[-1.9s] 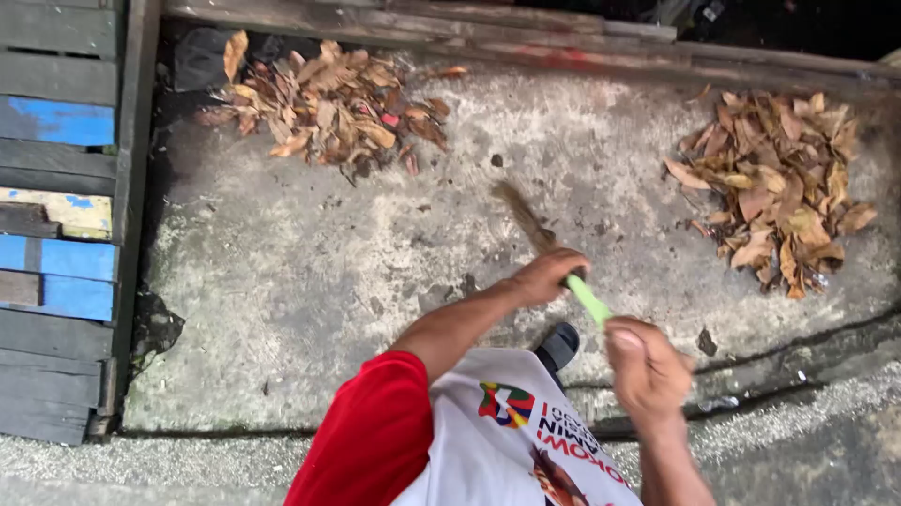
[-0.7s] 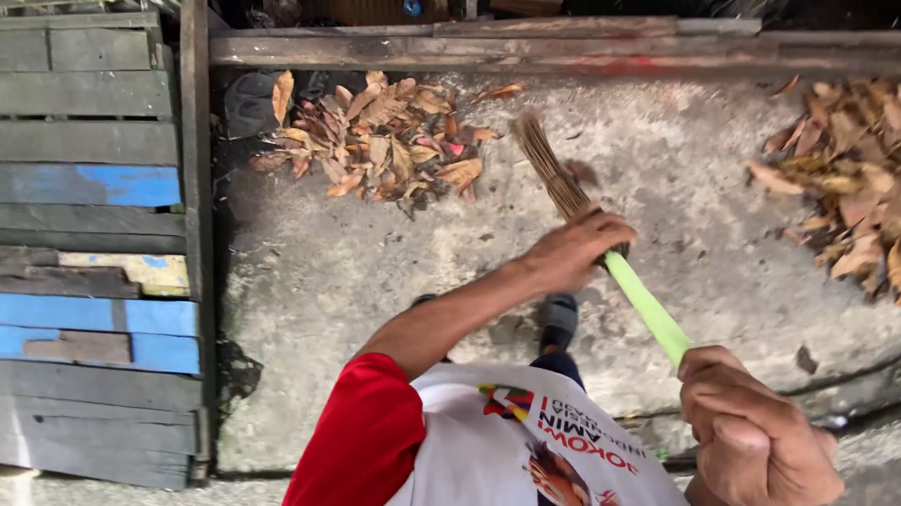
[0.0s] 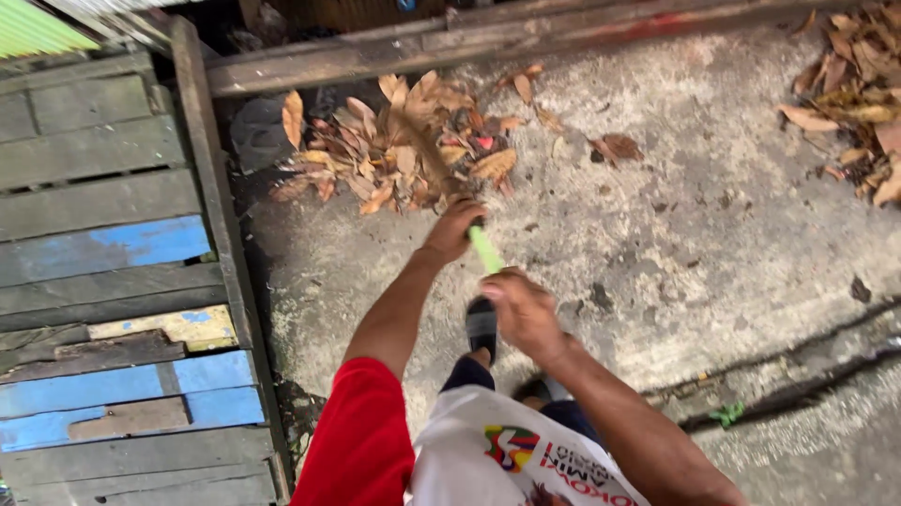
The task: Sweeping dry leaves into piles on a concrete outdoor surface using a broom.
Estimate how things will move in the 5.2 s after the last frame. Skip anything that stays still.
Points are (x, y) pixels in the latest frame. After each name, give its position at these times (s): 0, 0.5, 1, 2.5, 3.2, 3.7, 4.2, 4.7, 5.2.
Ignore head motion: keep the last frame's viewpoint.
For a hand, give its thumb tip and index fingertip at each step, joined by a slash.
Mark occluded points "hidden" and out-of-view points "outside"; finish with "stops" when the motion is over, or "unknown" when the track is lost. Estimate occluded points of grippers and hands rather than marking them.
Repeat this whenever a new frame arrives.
stick broom with green handle: (476, 233) (589, 261) (516, 265) (456, 258) (564, 302) (587, 318) (583, 326) (707, 365) (676, 382)
loose dry brown leaves: (401, 145) (430, 135) (435, 124) (457, 136) (464, 128) (461, 124) (432, 125) (445, 130) (456, 146)
left hand: (476, 229)/(488, 215) (577, 254)/(605, 243) (510, 257)/(521, 259) (450, 260)/(478, 241) (535, 290)/(569, 283) (566, 304)/(582, 309) (555, 322)/(583, 303) (676, 345)/(704, 347) (626, 372)/(657, 363)
right hand: (490, 289)/(483, 287) (652, 406)/(630, 383) (559, 321)/(554, 318) (527, 367)/(504, 355) (699, 418)/(671, 412) (672, 401)/(656, 393) (709, 455)/(683, 434) outside (860, 503)/(828, 486)

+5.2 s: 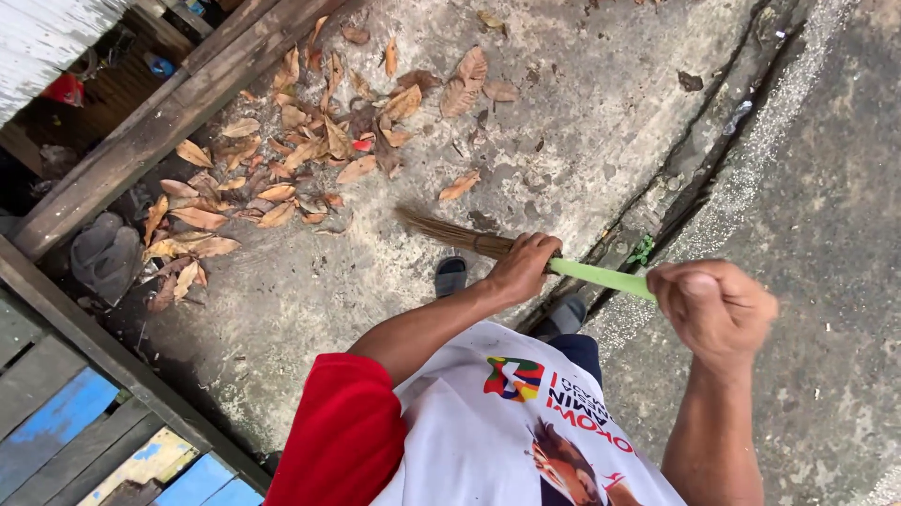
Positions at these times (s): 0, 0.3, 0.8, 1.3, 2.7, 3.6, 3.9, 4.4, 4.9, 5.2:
stick broom with green handle: (556, 264) (595, 208) (585, 222) (637, 203) (762, 41) (810, 45) (786, 45) (782, 27) (621, 120) (604, 119)
loose dry brown leaves: (275, 162) (275, 162) (275, 162) (275, 162) (275, 162) (275, 162) (275, 162) (275, 162) (275, 162) (338, 175)
left hand: (541, 275)/(558, 252) (569, 202)/(594, 192) (558, 235)/(567, 210) (606, 209)/(621, 179) (717, 65)/(736, 49) (760, 79)/(793, 48) (712, 88)/(748, 54) (712, 53)/(750, 34) (567, 137)/(579, 121) (578, 128)/(588, 106)
right hand: (689, 282)/(667, 282) (740, 245)/(717, 244) (708, 208)/(690, 214) (858, 269)/(828, 247) outside outside outside outside (781, 139)/(784, 125) (692, 139)/(699, 135)

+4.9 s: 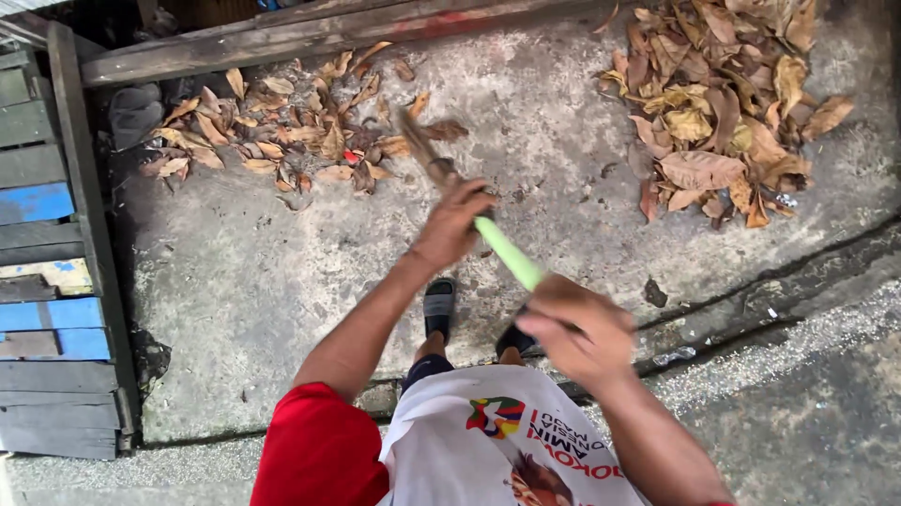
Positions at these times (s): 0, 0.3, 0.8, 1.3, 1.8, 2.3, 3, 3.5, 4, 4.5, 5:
stick broom with green handle: (483, 224) (515, 222) (516, 215) (561, 231) (428, 226) (554, 232) (576, 246) (459, 197) (586, 214) (455, 233) (576, 242)
loose dry brown leaves: (282, 129) (304, 121) (242, 126) (242, 126) (261, 135) (284, 125) (284, 125) (284, 125) (284, 125) (283, 124) (289, 111)
left hand: (483, 216)/(493, 208) (526, 221)/(541, 207) (544, 219)/(560, 197) (586, 238)/(601, 219) (460, 236)/(467, 206) (583, 231)/(601, 216) (594, 245)/(608, 242) (480, 196)/(495, 177) (595, 215)/(620, 202) (471, 243)/(480, 221) (585, 242)/(611, 229)
right hand: (523, 323)/(533, 313) (523, 281)/(528, 282) (518, 352)/(536, 346) (545, 313)/(556, 312) (402, 293)/(414, 296) (592, 360)/(595, 378) (598, 321)/(603, 324) (455, 284)/(475, 299) (598, 296)/(598, 296) (446, 314)/(459, 317) (604, 373)/(611, 387)

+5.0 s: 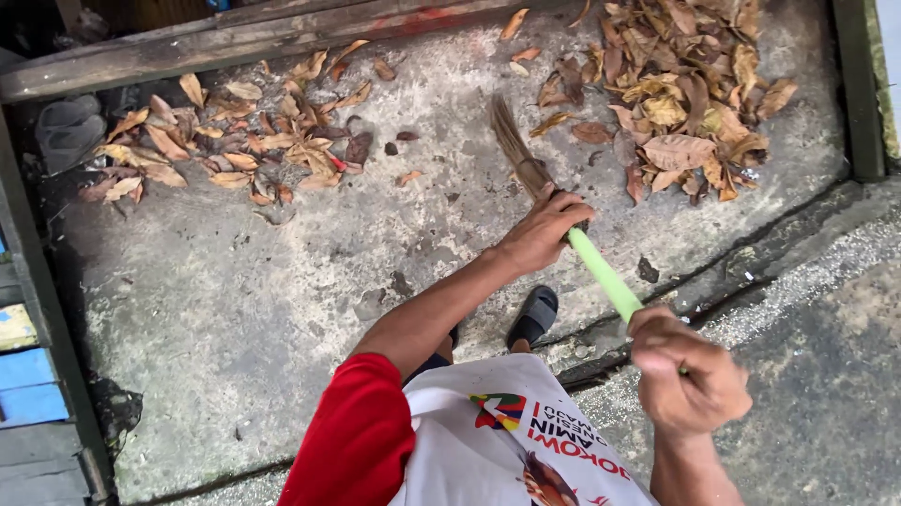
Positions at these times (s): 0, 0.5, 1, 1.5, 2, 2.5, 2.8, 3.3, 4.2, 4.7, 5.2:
stick broom with green handle: (574, 235) (574, 269) (637, 227) (625, 214) (577, 168) (687, 193) (683, 178) (671, 162) (642, 244) (501, 255) (472, 227)
left hand: (568, 234)/(592, 219) (560, 271)/(576, 262) (605, 223)/(632, 218) (600, 222)/(622, 211) (548, 182)/(574, 166) (661, 199)/(681, 202) (647, 186)/(670, 188) (634, 176)/(664, 165) (604, 237)/(643, 234) (489, 255)/(509, 242) (473, 222)/(497, 215)
right hand: (644, 352)/(651, 363) (618, 333)/(626, 329) (759, 362)/(759, 358) (693, 266)/(693, 267) (651, 234)/(655, 240) (770, 274)/(780, 276) (786, 304)/(786, 289) (726, 206)/(727, 212) (746, 320)/(740, 325) (560, 319)/(557, 309) (532, 335)/(524, 329)

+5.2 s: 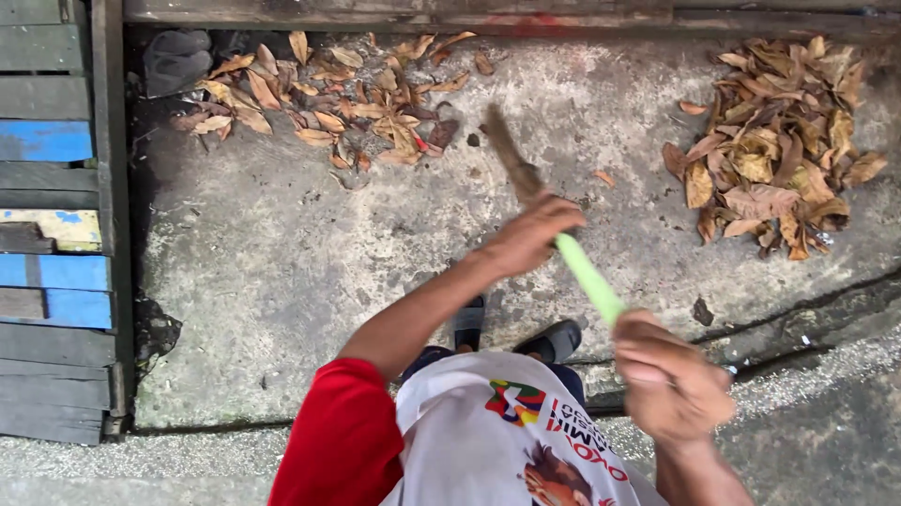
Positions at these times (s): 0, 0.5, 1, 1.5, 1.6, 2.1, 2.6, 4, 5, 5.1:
stick broom with green handle: (563, 240) (498, 237) (528, 266) (534, 275) (579, 291) (553, 292) (683, 289) (618, 250) (517, 162) (563, 191)
small red plastic scrap: (421, 143) (421, 143) (421, 143) (421, 143) (421, 143) (421, 143) (421, 143) (539, 128) (646, 125) (646, 125)
left hand: (551, 234)/(579, 233) (501, 233)/(514, 223) (517, 266)/(543, 254) (531, 279)/(549, 265) (568, 295)/(591, 280) (531, 295)/(556, 280) (641, 289)/(671, 279) (606, 254)/(618, 253) (528, 171)/(534, 160) (566, 201)/(582, 192)
right hand: (623, 358)/(618, 352) (518, 295)/(512, 290) (583, 416)/(570, 400) (579, 344)/(571, 338) (653, 388)/(641, 372) (608, 357)/(596, 352) (790, 421)/(774, 406) (679, 325)/(676, 318) (533, 207)/(529, 203) (598, 255)/(588, 247)

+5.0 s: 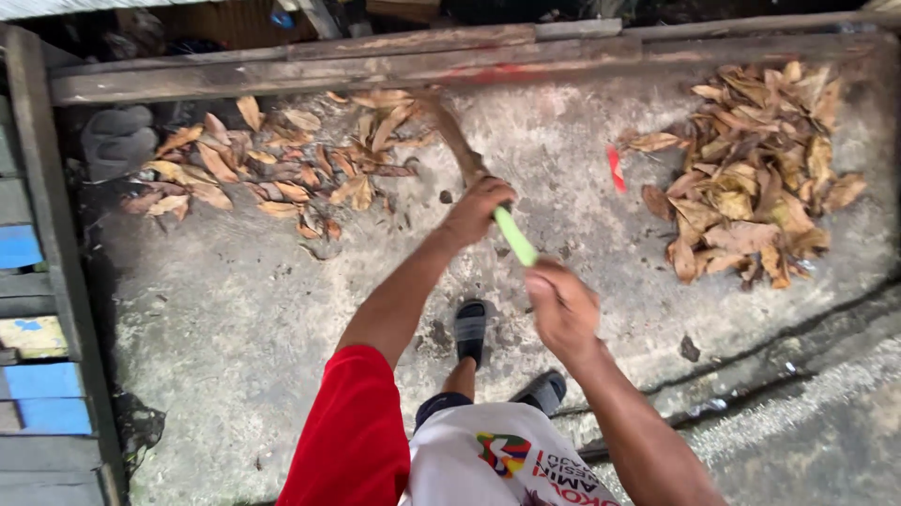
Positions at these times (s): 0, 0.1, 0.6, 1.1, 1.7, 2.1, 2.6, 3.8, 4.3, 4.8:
stick broom with green handle: (501, 215) (550, 242) (491, 241) (539, 236) (527, 280) (619, 297) (634, 277) (788, 291) (741, 317) (581, 264)
left hand: (508, 212)/(513, 202) (550, 241)/(565, 232) (480, 230)/(498, 230) (542, 232)/(554, 231) (518, 277)/(539, 265) (593, 299)/(624, 279) (602, 275)/(631, 265) (742, 272)/(770, 276) (700, 300)/(729, 306) (561, 262)/(584, 245)
right hand: (529, 277)/(524, 272) (600, 324)/(589, 314) (590, 361)/(590, 384) (572, 322)/(568, 315) (592, 359)/(582, 352) (751, 451)/(731, 431) (712, 340)/(703, 332) outside outside/(892, 436) (682, 341)/(666, 329)

